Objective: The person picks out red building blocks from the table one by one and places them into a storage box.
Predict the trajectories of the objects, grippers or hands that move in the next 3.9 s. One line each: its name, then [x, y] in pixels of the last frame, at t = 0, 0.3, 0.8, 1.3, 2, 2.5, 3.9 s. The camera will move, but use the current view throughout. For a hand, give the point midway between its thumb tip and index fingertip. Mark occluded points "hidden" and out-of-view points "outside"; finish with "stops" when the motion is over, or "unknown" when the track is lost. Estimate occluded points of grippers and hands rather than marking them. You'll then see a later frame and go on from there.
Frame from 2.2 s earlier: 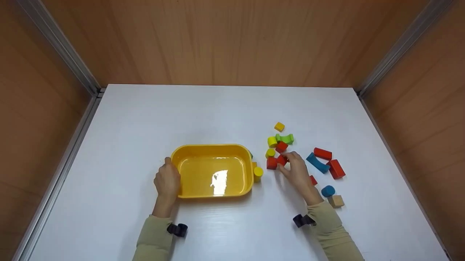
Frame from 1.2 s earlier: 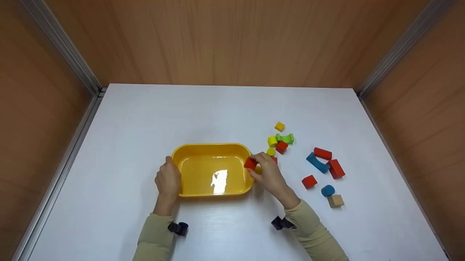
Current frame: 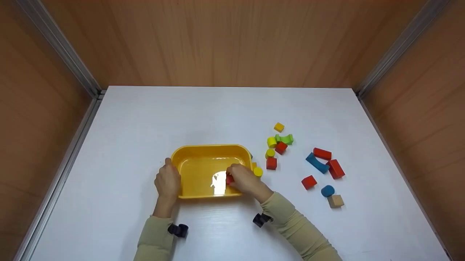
right hand: [225, 181] [226, 182] [227, 183] [224, 179] [231, 167] [248, 158] [268, 162]

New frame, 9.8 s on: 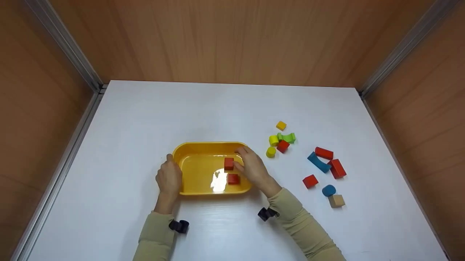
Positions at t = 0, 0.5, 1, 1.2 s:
right hand: [231, 158] [245, 154] [264, 150] [268, 149]

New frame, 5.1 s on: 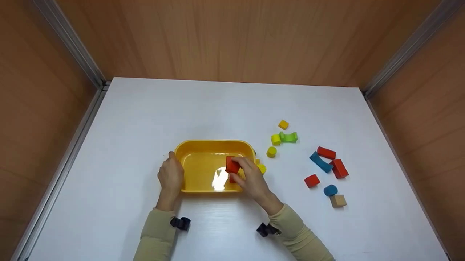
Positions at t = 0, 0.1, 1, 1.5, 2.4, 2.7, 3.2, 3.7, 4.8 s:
red cube block: [233, 167] [229, 169] [218, 176] stops
right hand: [227, 167] [224, 169] [212, 178] [211, 178] [213, 174] [219, 171] [239, 168] [264, 169] [302, 175]

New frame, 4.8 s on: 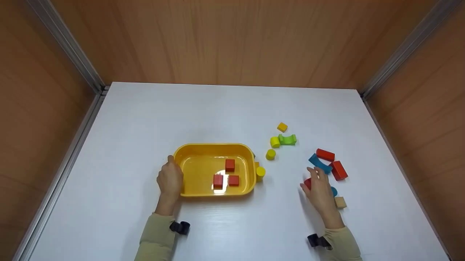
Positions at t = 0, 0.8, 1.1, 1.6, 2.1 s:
red cube block: [308, 183] [308, 183] [307, 183] [305, 182] [296, 175]
right hand: [301, 177] [303, 180] [303, 182] [300, 181] [290, 174]

